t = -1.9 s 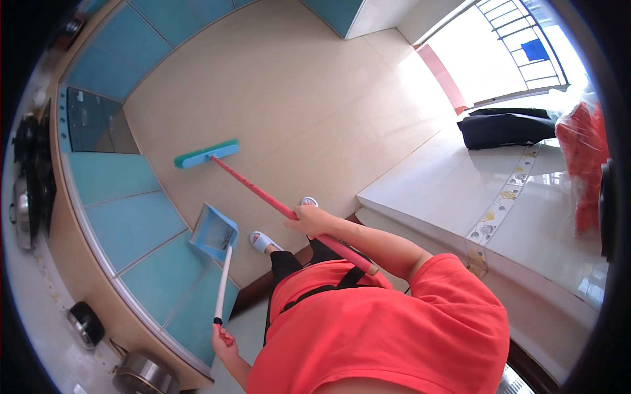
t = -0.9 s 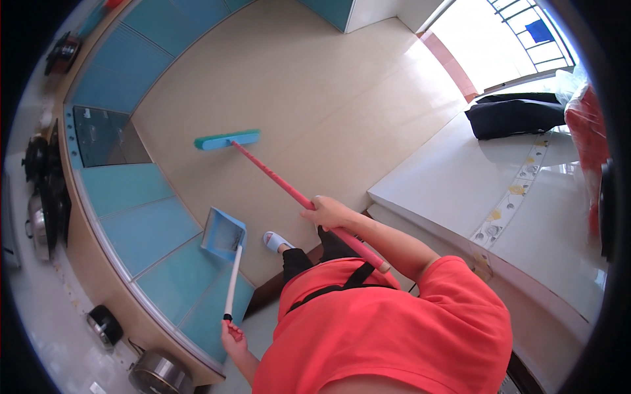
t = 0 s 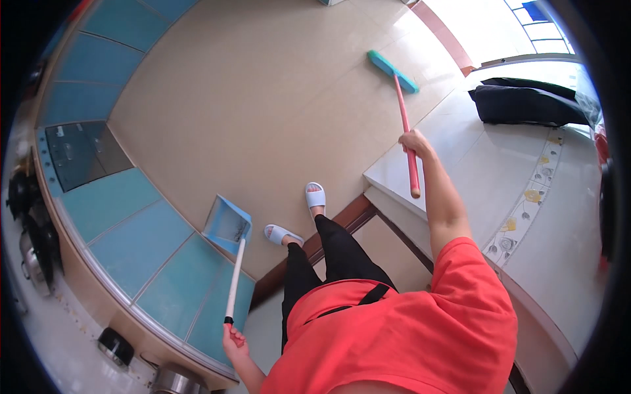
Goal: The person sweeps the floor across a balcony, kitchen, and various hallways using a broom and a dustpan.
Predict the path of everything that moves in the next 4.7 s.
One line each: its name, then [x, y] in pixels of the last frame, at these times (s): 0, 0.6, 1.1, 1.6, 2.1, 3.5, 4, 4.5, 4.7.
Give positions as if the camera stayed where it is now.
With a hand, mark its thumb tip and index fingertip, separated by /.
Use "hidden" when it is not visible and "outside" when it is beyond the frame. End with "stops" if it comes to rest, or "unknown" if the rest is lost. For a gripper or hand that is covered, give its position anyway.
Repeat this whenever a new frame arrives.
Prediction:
broom with pink handle and blue-green head: [404, 116] [291, 226] [214, 248] [247, 217] [335, 134] [298, 197] [264, 252] [219, 203] [214, 211]
blue dustpan with long white handle: [233, 232] [226, 256] [219, 282] [233, 287] [226, 273] [236, 226] [232, 242] [233, 280] [247, 293]
left hand: [222, 325]/[229, 325] [226, 326]/[231, 327] [247, 340]/[253, 342] [266, 351]/[271, 351] [257, 338]/[262, 336] [237, 255]/[236, 261] [240, 270]/[240, 275] [273, 317]/[274, 315] [293, 327]/[295, 326]
right hand: [400, 141]/[403, 146] [332, 271]/[337, 272] [271, 275]/[281, 266] [308, 211]/[308, 200] [413, 134]/[426, 129] [352, 232]/[359, 233] [348, 303]/[358, 299] [268, 210]/[286, 206] [264, 201]/[276, 198]

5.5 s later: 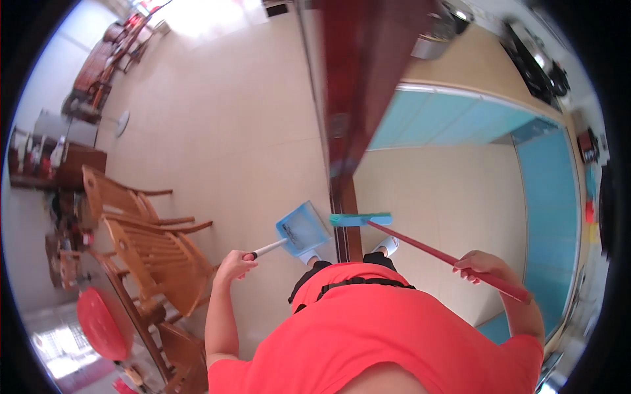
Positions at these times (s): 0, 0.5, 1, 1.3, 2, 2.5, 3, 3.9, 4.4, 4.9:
broom with pink handle and blue-green head: [416, 243] [284, 214] [227, 121] [219, 76] [223, 38] [243, 12] outside outside outside outside
blue dustpan with long white handle: [298, 233] [227, 228] [200, 168] [174, 128] [172, 68] [200, 30] [237, 5] [271, 2] hidden hidden
left hand: [255, 264]/[252, 265] [222, 278]/[220, 281] [191, 221]/[192, 227] [162, 174]/[163, 178] [155, 92]/[154, 96] [178, 46]/[177, 49] [220, 12]/[217, 14] outside outside outside
right hand: [458, 267]/[458, 274] [330, 239]/[334, 250] [250, 144]/[258, 151] [231, 94]/[240, 99] [222, 49]/[225, 53] [239, 20]/[240, 23] outside/[256, 1] outside outside outside

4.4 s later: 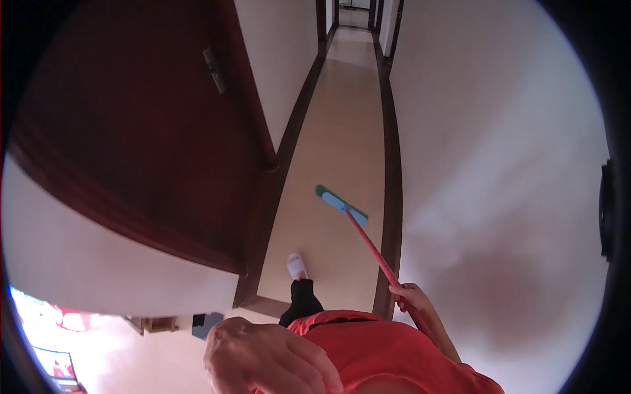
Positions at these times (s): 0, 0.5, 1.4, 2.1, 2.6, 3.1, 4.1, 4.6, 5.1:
broom with pink handle and blue-green head: [373, 248] [360, 164] [349, 70] [364, 47] [363, 35] [360, 23] [366, 15] [368, 14] [365, 10]
left hand: outside [247, 59]/[272, 35] outside outside outside outside [344, 29]/[344, 32] [351, 14]/[351, 18] [350, 11]/[350, 12]
right hand: [392, 288]/[397, 297] [371, 199]/[373, 206] [358, 79]/[361, 85] [365, 50]/[367, 54] [363, 38]/[366, 41] [364, 25]/[365, 26] [370, 15]/[371, 16] [369, 15]/[370, 15] [366, 10]/[367, 10]

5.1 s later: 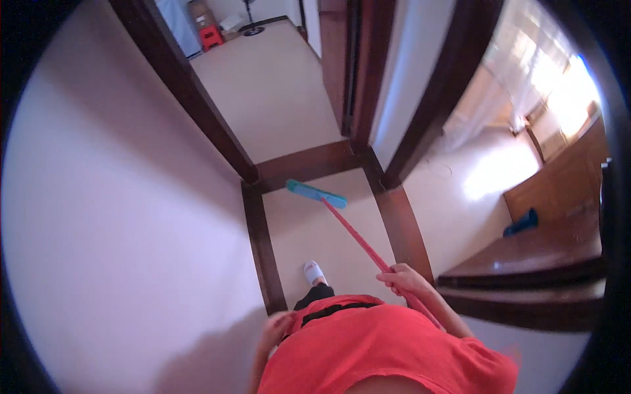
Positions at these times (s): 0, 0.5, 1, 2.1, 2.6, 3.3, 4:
broom with pink handle and blue-green head: [357, 237] [315, 116] [294, 52] [237, 27] [202, 37] [194, 43] [230, 45]
left hand: [285, 316]/[287, 311] [261, 127]/[257, 132] [261, 188]/[261, 193] [222, 79]/[222, 83] [195, 84]/[196, 87] [246, 61]/[248, 63] [262, 51]/[263, 54]
right hand: [379, 276]/[387, 282] [338, 141]/[344, 147] [312, 58]/[317, 60] [251, 22]/[254, 21] [214, 27]/[217, 27] [204, 28]/[205, 27] [219, 33]/[218, 34]

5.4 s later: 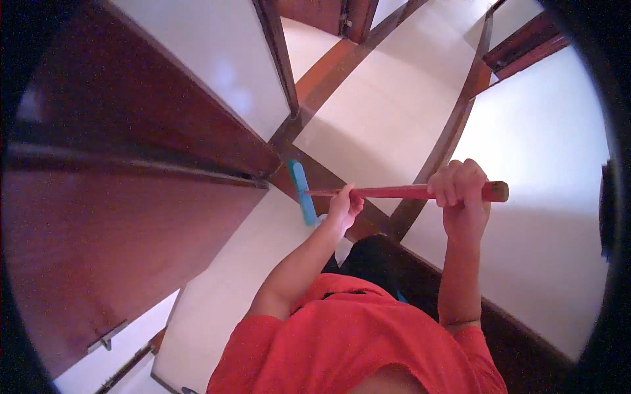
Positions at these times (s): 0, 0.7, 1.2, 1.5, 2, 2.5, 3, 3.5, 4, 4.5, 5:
broom with pink handle and blue-green head: [373, 192] [408, 56] [406, 56] [389, 60] [412, 7] [369, 3] outside [431, 14] [466, 29] [461, 54] [422, 150]
left hand: [350, 183]/[354, 191] [400, 70]/[401, 74] [390, 73]/[394, 77] [376, 79]/[379, 80] [420, 21]/[423, 25] [375, 22]/[373, 22] [436, 15]/[436, 17] [426, 31]/[424, 30] [461, 47]/[458, 45] [427, 66]/[432, 72] [387, 160]/[390, 161]
right hand: [474, 169]/[462, 194] [431, 34]/[439, 40] [435, 29]/[440, 33] [418, 37]/[418, 39] outside outside outside [437, 1]/[441, 3] [498, 23]/[488, 21] [482, 9]/[469, 12] [452, 128]/[450, 123]

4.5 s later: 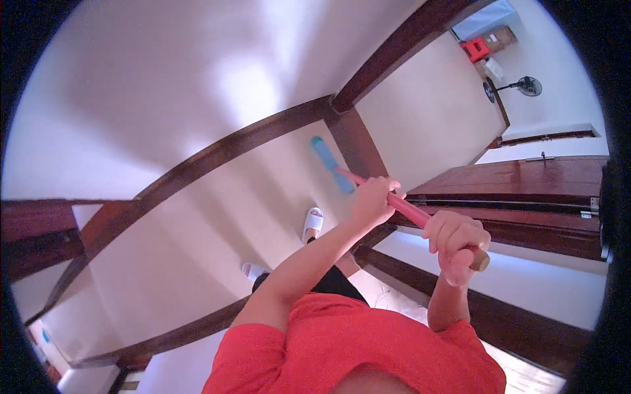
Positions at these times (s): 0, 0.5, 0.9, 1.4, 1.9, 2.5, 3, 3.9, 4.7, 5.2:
broom with pink handle and blue-green head: [385, 195] [404, 130] [297, 161] [336, 104] [129, 224] [119, 212] [101, 261] [116, 315] [89, 339] [107, 345]
left hand: [401, 199]/[396, 190] [407, 145]/[403, 143] [306, 174]/[303, 175] [358, 118]/[356, 110] [152, 223]/[146, 215] [157, 192]/[149, 182] [126, 233]/[122, 233] [128, 291]/[126, 294] [87, 318]/[89, 321] [115, 328]/[117, 328]
right hand: [462, 251]/[449, 249] [440, 123]/[440, 127] [363, 139]/[360, 142] [363, 85]/[370, 97] [125, 212]/[126, 214] [74, 221]/[79, 223] [104, 244]/[101, 239] [81, 312]/[81, 310] [55, 343]/[55, 337] [86, 356]/[87, 354]

